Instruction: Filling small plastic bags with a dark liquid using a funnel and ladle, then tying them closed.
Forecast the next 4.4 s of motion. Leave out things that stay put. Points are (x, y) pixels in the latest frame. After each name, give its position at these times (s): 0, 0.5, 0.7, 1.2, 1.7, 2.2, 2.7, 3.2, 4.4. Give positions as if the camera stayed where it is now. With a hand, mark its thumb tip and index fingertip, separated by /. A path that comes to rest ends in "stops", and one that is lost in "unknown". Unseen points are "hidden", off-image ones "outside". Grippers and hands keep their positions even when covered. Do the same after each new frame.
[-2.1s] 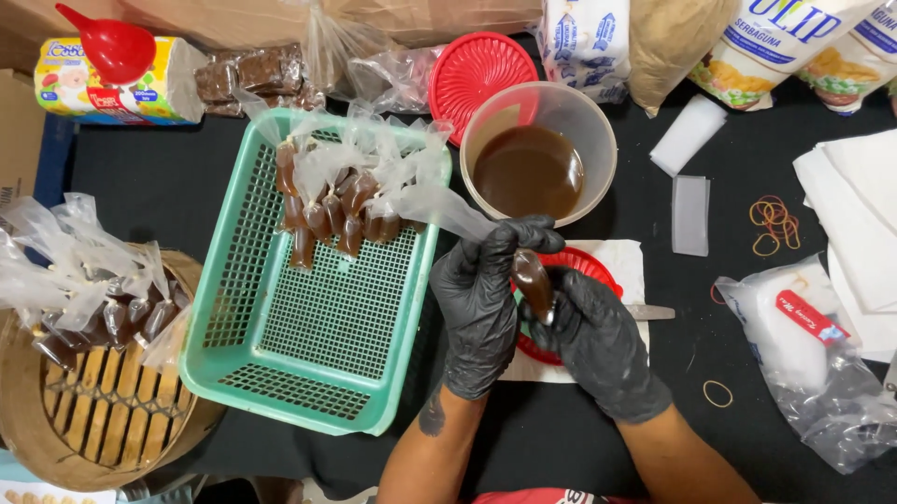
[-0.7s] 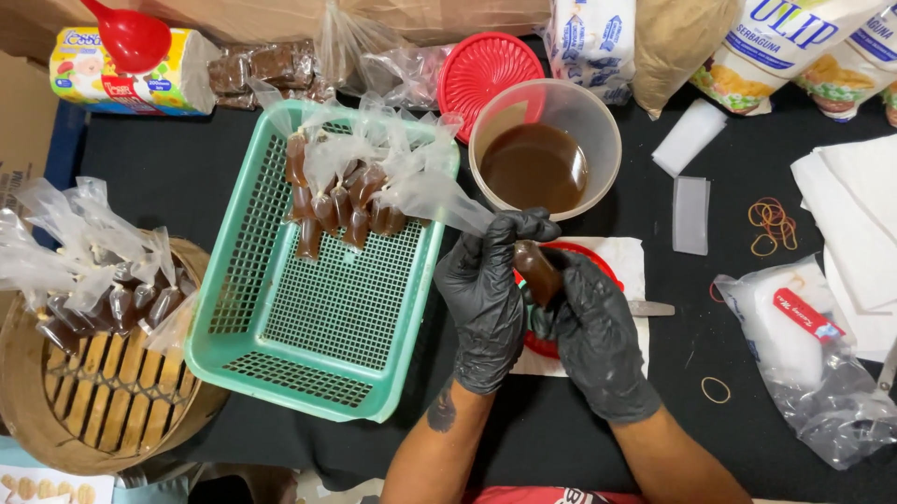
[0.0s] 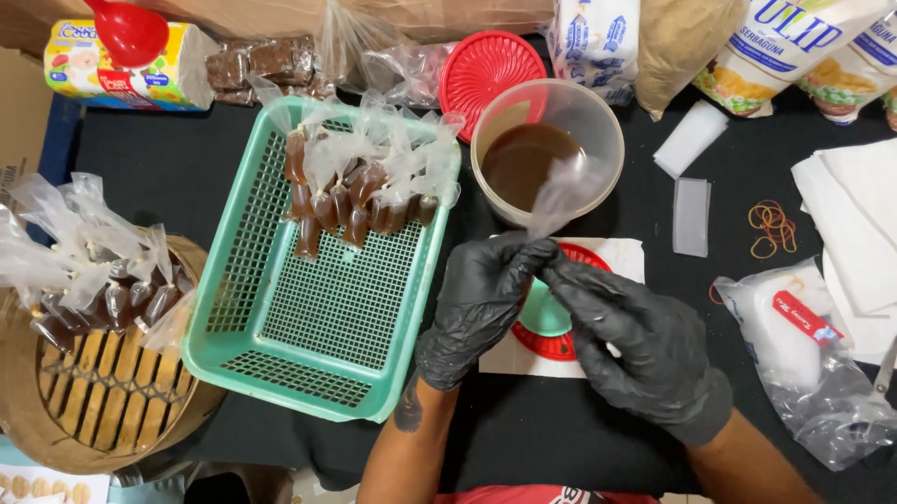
small plastic bag of dark liquid: (540, 249) (532, 306) (524, 314) (579, 274) (549, 261) (567, 256) (552, 203) (552, 205) (539, 179)
left hand: (541, 247)/(559, 253) (537, 313)/(538, 327) (524, 320)/(530, 311) (542, 275)/(534, 262) (533, 257)/(538, 256) (539, 245)/(541, 228) (561, 207)/(535, 192) (558, 211)/(534, 199) (538, 226)/(525, 201)
right hand: (584, 322)/(566, 281) (586, 307)/(568, 265) (591, 308)/(585, 289) (546, 322)/(533, 320) (574, 251)/(566, 241) (582, 229)/(583, 204) (542, 219)/(571, 190) (560, 218)/(571, 191) (562, 221)/(568, 202)

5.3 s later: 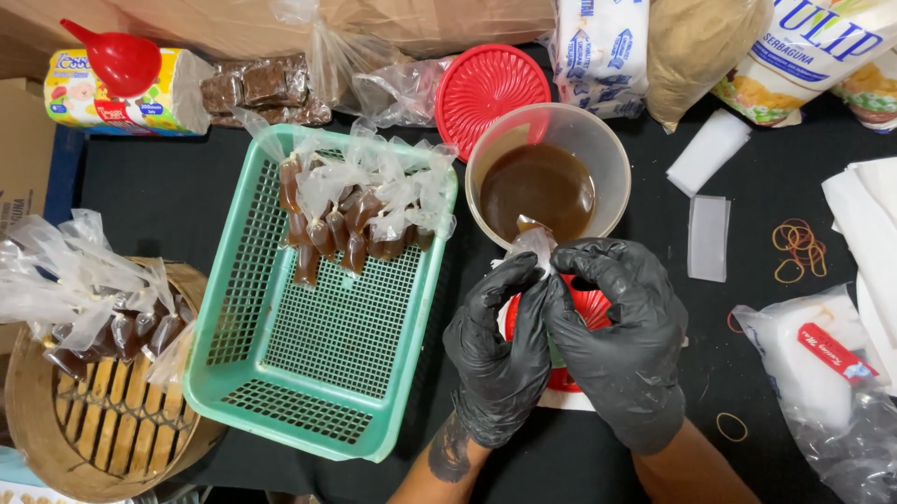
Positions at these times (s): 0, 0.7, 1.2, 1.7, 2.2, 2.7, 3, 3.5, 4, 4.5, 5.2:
small plastic bag of dark liquid: (534, 241) (529, 247) (532, 241) (520, 243) (548, 265) (515, 311) (515, 329) (454, 296) (378, 268) (377, 256) (382, 261)
left hand: (534, 289)/(518, 269) (531, 264)/(490, 229) (506, 255)/(469, 227) (503, 258)/(474, 239) (545, 277)/(525, 265) (548, 298)/(547, 289) (549, 315)/(540, 307) (467, 289)/(458, 288) (378, 243)/(375, 231) (364, 230)/(356, 216) (478, 274)/(478, 265)
right hand: (558, 276)/(566, 259) (545, 263)/(543, 253) (518, 279)/(522, 271) (527, 270)/(535, 258) (560, 273)/(566, 259) (591, 265)/(601, 261) (616, 269)/(619, 267) (650, 243)/(637, 219) (659, 223)/(663, 204) (686, 210)/(686, 193) (827, 190)/(829, 176)

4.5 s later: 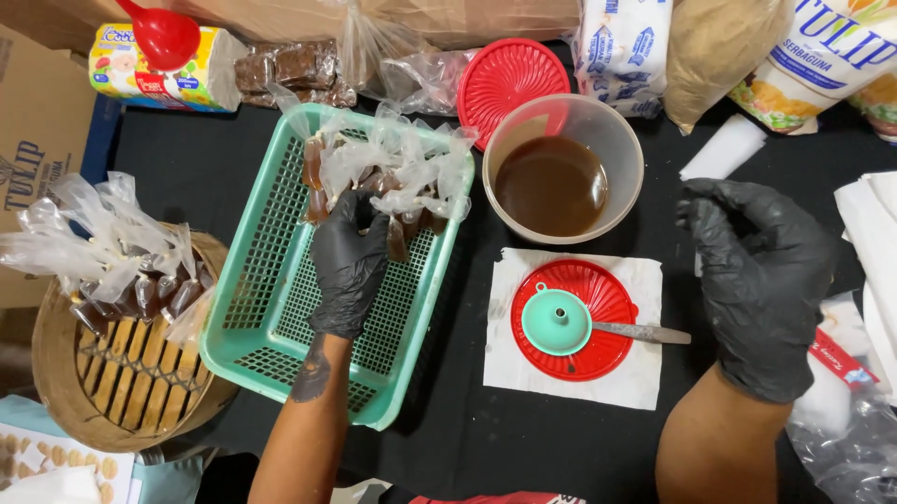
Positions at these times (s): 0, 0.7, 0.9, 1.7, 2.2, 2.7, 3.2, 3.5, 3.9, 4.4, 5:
small clear plastic bag: hidden hidden hidden (764, 210) (697, 283) (647, 260) (682, 251) (641, 283) (614, 281) (628, 275) (515, 216)
flat folded clear plastic bags: (710, 223) (710, 223) (710, 223) (728, 211) (660, 228) stops
left hand: (385, 209)/(378, 195) (497, 246)/(498, 236) (524, 230)/(532, 218) (554, 230)/(561, 211) (601, 262)/(600, 192) (630, 291)/(633, 243) (618, 264)/(619, 217) (611, 275)/(623, 252) (603, 293)/(607, 237) (613, 270)/(625, 252) (531, 222)/(521, 212)
right hand: (701, 202)/(702, 187) (841, 190)/(845, 178) (766, 225)/(768, 200) (829, 210)/(855, 208) (733, 276)/(730, 258) (669, 257)/(681, 242) (646, 262)/(672, 227) (668, 263)/(719, 206) (662, 264)/(715, 210) (642, 264)/(661, 256) (679, 236)/(680, 211)

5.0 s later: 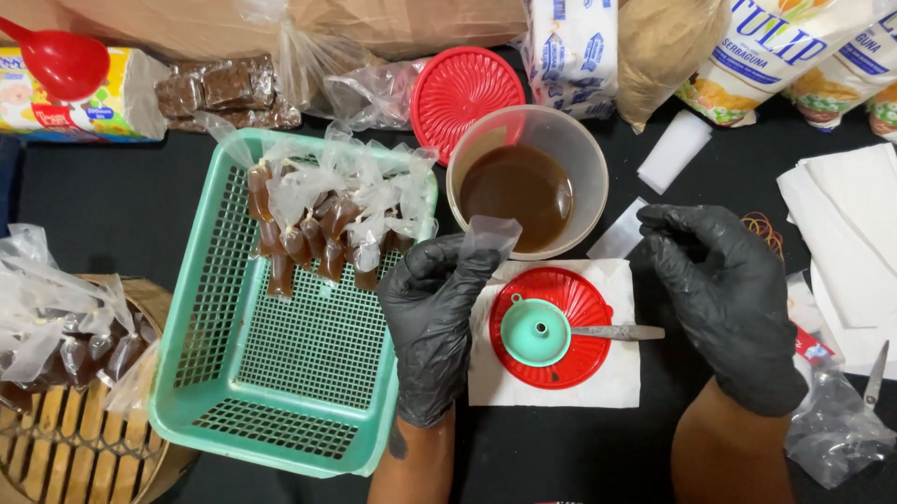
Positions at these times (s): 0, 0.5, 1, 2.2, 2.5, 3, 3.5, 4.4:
small clear plastic bag: (486, 245) (496, 235) (519, 241) (528, 293) (522, 288) (542, 293) (542, 297) (492, 269)
mint green funnel: (535, 333) (527, 330) (543, 341) (583, 258) (593, 242) (590, 253) (528, 214) (482, 184)
small metal ladle: (598, 332) (598, 332) (598, 332) (598, 332) (598, 332) (598, 332) (598, 332) (578, 337)
left hand: (504, 251)/(493, 240) (505, 246)/(496, 248) (517, 253)/(506, 244) (559, 292)/(554, 254) (544, 280)/(542, 257) (556, 294)/(555, 269) (523, 262)/(536, 241) (482, 240)/(487, 231)
right hand: (648, 247)/(646, 221) (545, 369)/(558, 305) (584, 355)/(580, 323) (650, 305)/(640, 269) (672, 303)/(661, 261) (657, 318)/(631, 270) (540, 322)/(554, 280) (618, 359)/(629, 347)

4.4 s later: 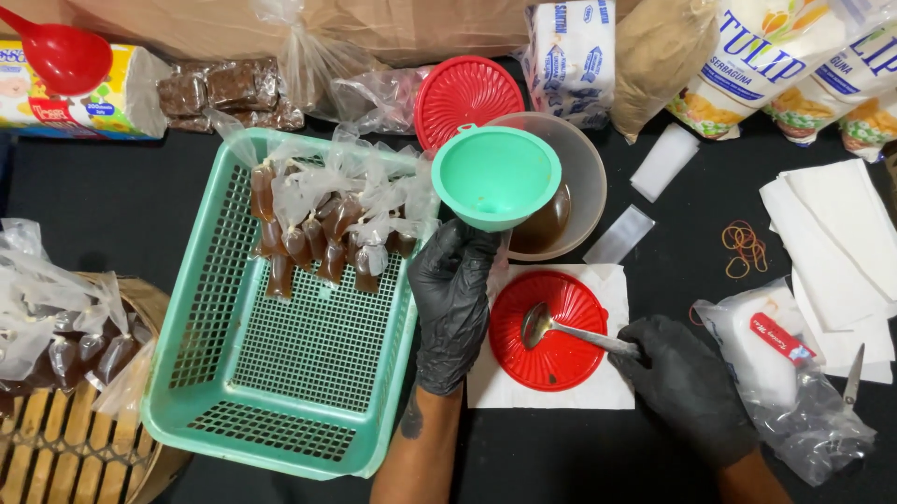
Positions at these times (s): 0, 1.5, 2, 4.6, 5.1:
small clear plastic bag: (498, 263) hidden hidden (483, 278) (483, 278)
mint green funnel: (496, 176) (500, 204) (502, 205) (549, 200) (548, 201)
small metal ladle: (577, 333) (583, 204) (596, 210) hidden hidden
left hand: (488, 235)/(493, 227) (486, 242)/(485, 228) (483, 244)/(489, 233) (529, 243)/(507, 233) (522, 238)/(500, 227)
right hand: (613, 357)/(623, 346) (603, 178)/(609, 172) (640, 170)/(631, 179) unknown

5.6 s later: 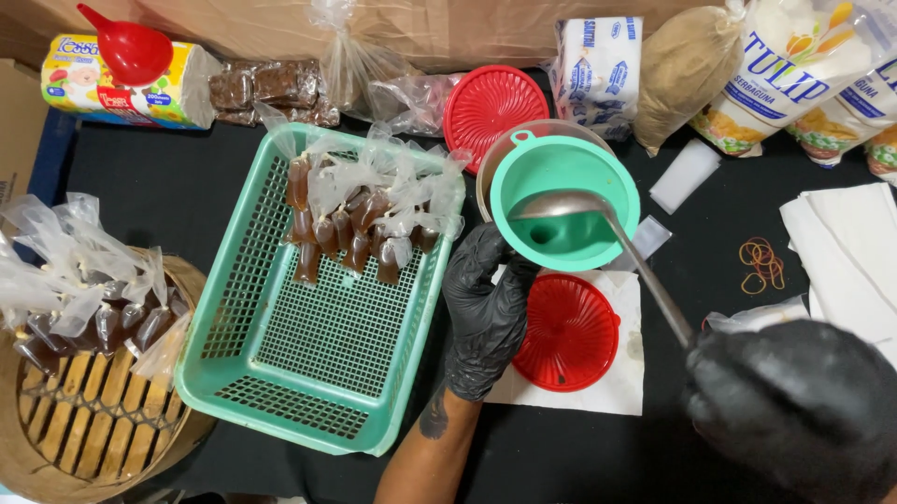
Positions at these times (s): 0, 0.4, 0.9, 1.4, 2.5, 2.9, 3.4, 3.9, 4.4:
small clear plastic bag: (500, 274) hidden hidden hidden (560, 271) (572, 262) (533, 306) (545, 283) (547, 284)
mint green funnel: (565, 202) (523, 218) (549, 256) (549, 271) (553, 352) stops
small metal ladle: (628, 249) (698, 237) (600, 324) stops
left hand: (529, 250)/(521, 230) (502, 262)/(483, 231) (513, 284)/(508, 250) (512, 291)/(513, 262) (535, 281)/(541, 272) (551, 279)/(572, 264) (530, 261)/(556, 260) (545, 235)/(555, 227) (538, 233)/(544, 230)
right hand: (692, 401)/(700, 359) (846, 260)/(831, 231) (652, 296)/(674, 250) (597, 317)/(554, 302) (583, 307)/(598, 191) (581, 251)/(580, 242) (688, 307)/(685, 228) (538, 294)/(560, 281) (547, 280)/(602, 252)

